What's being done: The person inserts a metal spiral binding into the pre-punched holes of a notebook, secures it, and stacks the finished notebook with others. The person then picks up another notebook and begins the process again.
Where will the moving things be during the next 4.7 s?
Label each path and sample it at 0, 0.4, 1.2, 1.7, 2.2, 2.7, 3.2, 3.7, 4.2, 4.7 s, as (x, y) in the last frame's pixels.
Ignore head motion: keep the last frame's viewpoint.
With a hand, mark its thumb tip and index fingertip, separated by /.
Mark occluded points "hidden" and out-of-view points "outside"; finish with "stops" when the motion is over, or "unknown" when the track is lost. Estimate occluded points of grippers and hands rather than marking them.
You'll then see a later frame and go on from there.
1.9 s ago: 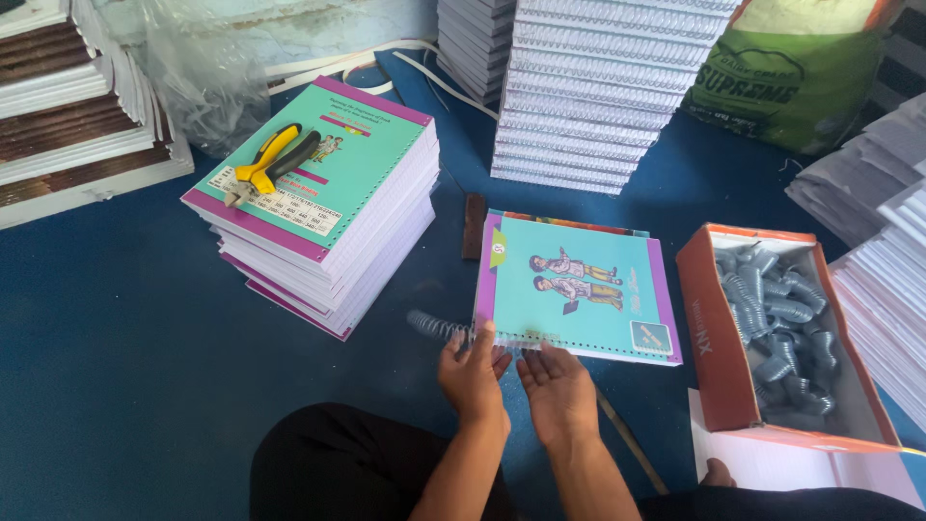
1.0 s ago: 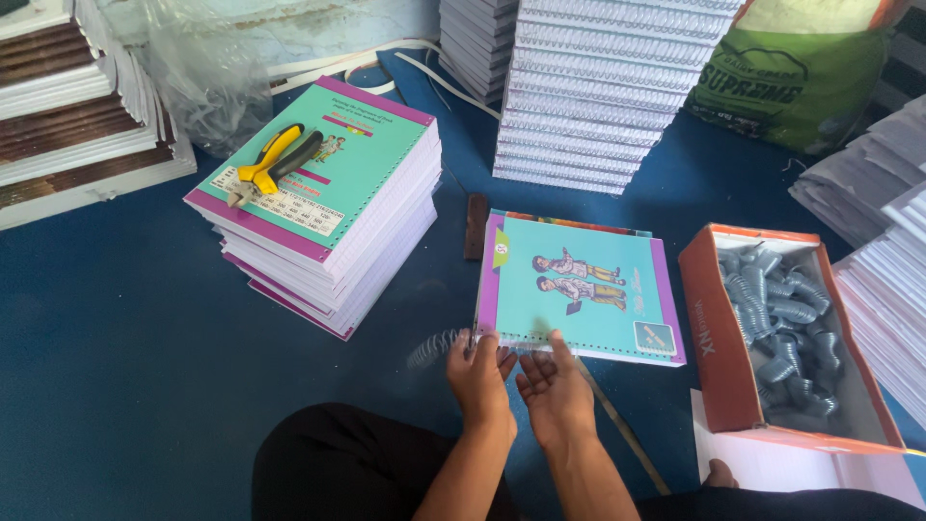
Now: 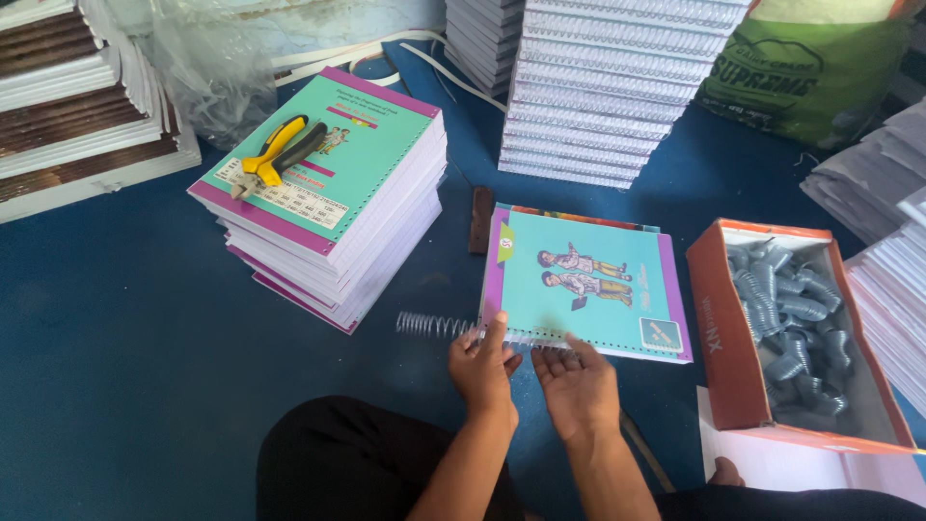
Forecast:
left hand: (501, 320)/(481, 329) (495, 325)/(469, 326) (497, 322)/(474, 324) (497, 323)/(490, 329) (488, 326)/(490, 324) (522, 331)/(507, 321) (520, 319)/(520, 316) (519, 331)/(522, 329) (509, 323)/(505, 333) (511, 317)/(504, 324)
right hand: (576, 337)/(562, 328) (569, 332)/(556, 335) (556, 335)/(551, 338) (575, 337)/(558, 344) (587, 333)/(561, 350) (586, 326)/(560, 336) (579, 334)/(557, 335) (581, 347)/(560, 342) (557, 345)/(559, 326) (559, 344)/(555, 334)

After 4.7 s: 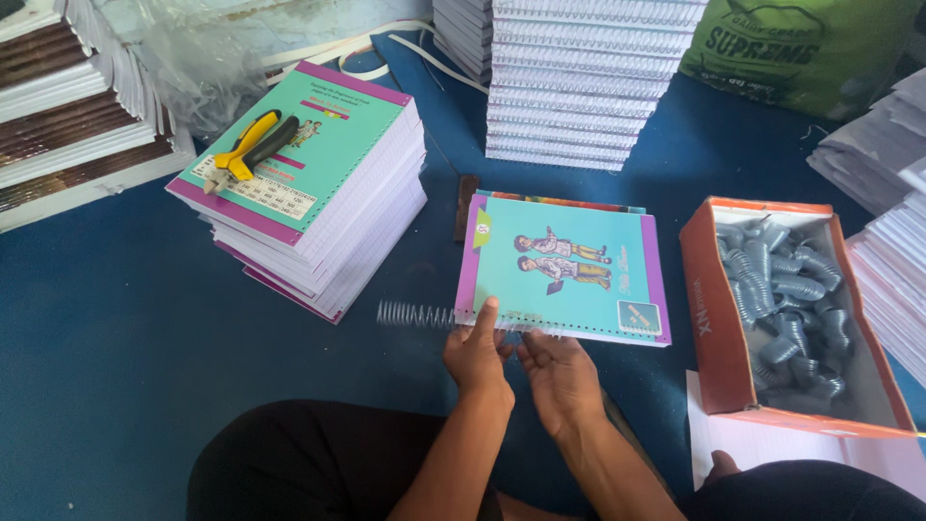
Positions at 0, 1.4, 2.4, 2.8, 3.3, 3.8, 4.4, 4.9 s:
left hand: (493, 303)/(488, 311) (479, 296)/(487, 312) (479, 298)/(486, 315) (507, 302)/(501, 304) (485, 300)/(484, 319) (468, 300)/(479, 306) (477, 302)/(481, 311) (484, 309)/(489, 308)
right hand: (540, 329)/(539, 319) (574, 320)/(545, 321) (544, 321)/(540, 315) (538, 324)/(535, 318) (547, 326)/(542, 317) (584, 323)/(554, 320) stops

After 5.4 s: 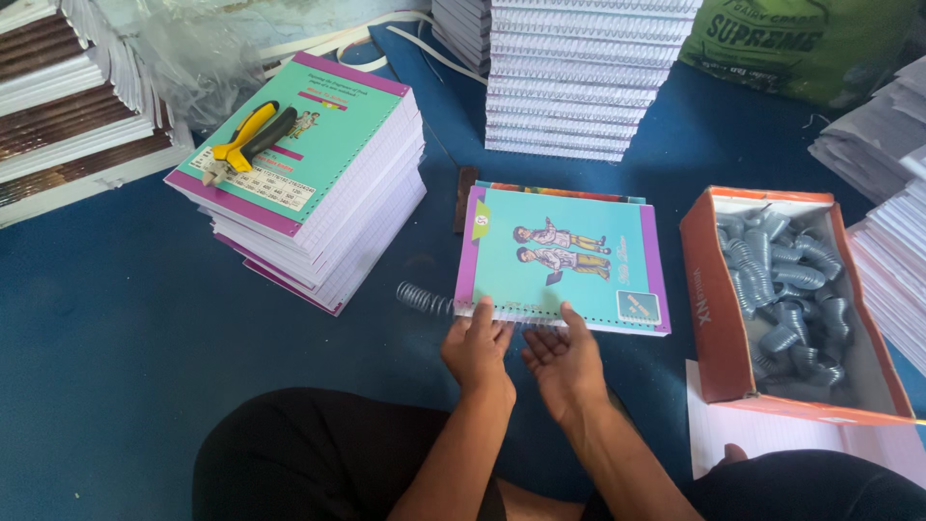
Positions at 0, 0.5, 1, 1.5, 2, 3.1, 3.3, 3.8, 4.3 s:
right hand: (568, 311)/(549, 325) (561, 310)/(546, 312) (563, 314)/(552, 317) (588, 315)/(556, 316) (588, 308)/(560, 309) (567, 304)/(552, 319) (561, 315)/(558, 300) (594, 317)/(562, 309) (591, 308)/(562, 319)

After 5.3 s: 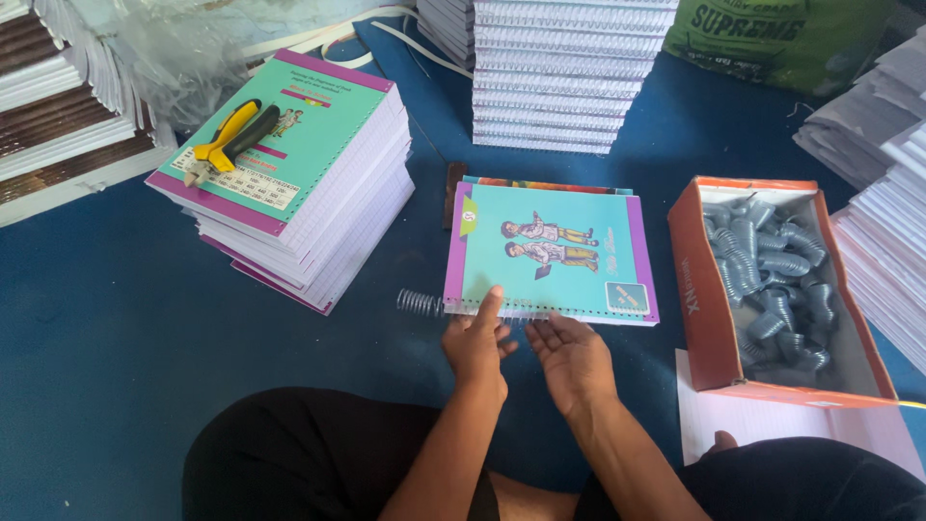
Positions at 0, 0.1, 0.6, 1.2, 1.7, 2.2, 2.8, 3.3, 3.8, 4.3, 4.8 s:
left hand: (499, 297)/(493, 306) (481, 293)/(485, 300) (469, 292)/(476, 302) (484, 300)/(483, 299) (459, 302)/(467, 297) (468, 300)/(471, 301) (500, 301)/(491, 292) (473, 298)/(482, 292) (470, 290)/(480, 298) (473, 295)/(477, 297) (465, 298)/(474, 298)
right hand: (557, 308)/(551, 302) (556, 308)/(548, 307) (556, 304)/(552, 308) (566, 308)/(552, 314) (593, 310)/(564, 314) (593, 306)/(564, 309) (566, 301)/(551, 317) (567, 299)/(553, 315) (562, 306)/(556, 308) (594, 309)/(567, 308) (605, 311)/(573, 309)

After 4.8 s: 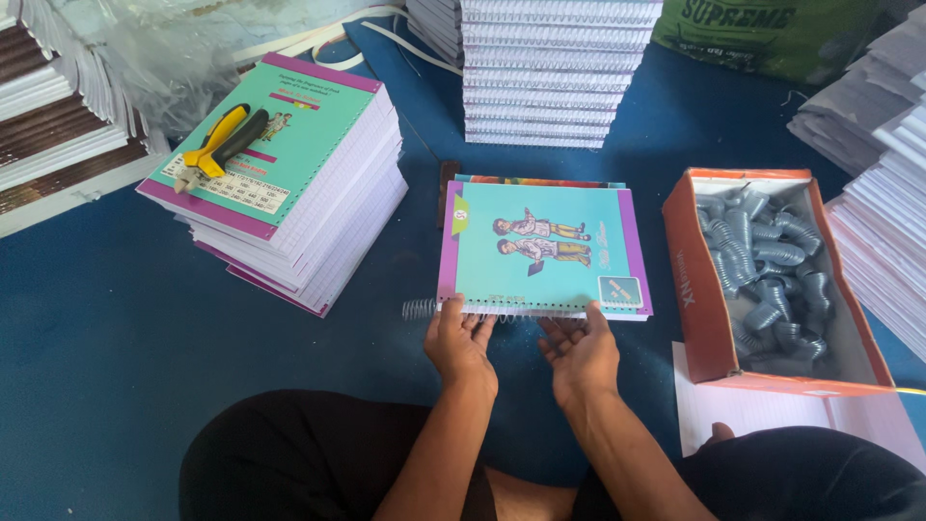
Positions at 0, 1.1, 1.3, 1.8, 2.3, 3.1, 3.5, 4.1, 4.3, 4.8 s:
right hand: (597, 305)/(567, 303) (557, 295)/(549, 309) (561, 301)/(550, 298) (566, 301)/(554, 307) (563, 311)/(555, 303) (599, 299)/(573, 301) (602, 299)/(579, 297) (602, 307)/(578, 303) (601, 302)/(578, 303) (588, 302)/(571, 292)

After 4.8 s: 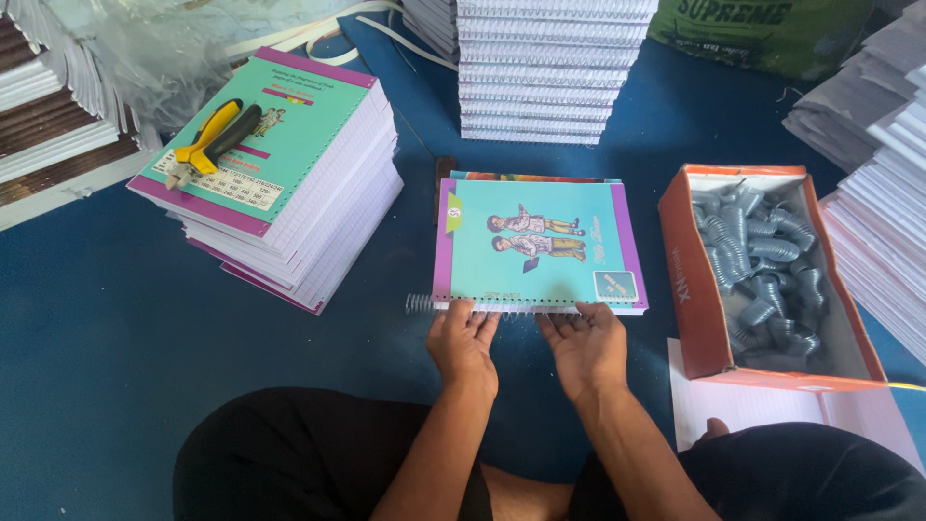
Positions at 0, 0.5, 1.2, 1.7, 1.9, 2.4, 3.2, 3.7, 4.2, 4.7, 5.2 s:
left hand: (465, 292)/(470, 290) (466, 292)/(467, 287) (476, 289)/(473, 305) (469, 287)/(471, 306) (458, 289)/(463, 293) (470, 284)/(468, 299) (448, 295)/(459, 292) (458, 281)/(466, 305) (486, 290)/(489, 310) (476, 285)/(487, 307) (461, 283)/(468, 301)
right hand: (585, 299)/(569, 289) (571, 292)/(562, 304) (563, 297)/(552, 295) (554, 298)/(546, 290) (552, 293)/(546, 296) (605, 300)/(581, 297) (608, 296)/(577, 301) (589, 296)/(570, 290) (572, 294)/(567, 296) (566, 297)/(562, 295) (574, 297)/(569, 299)

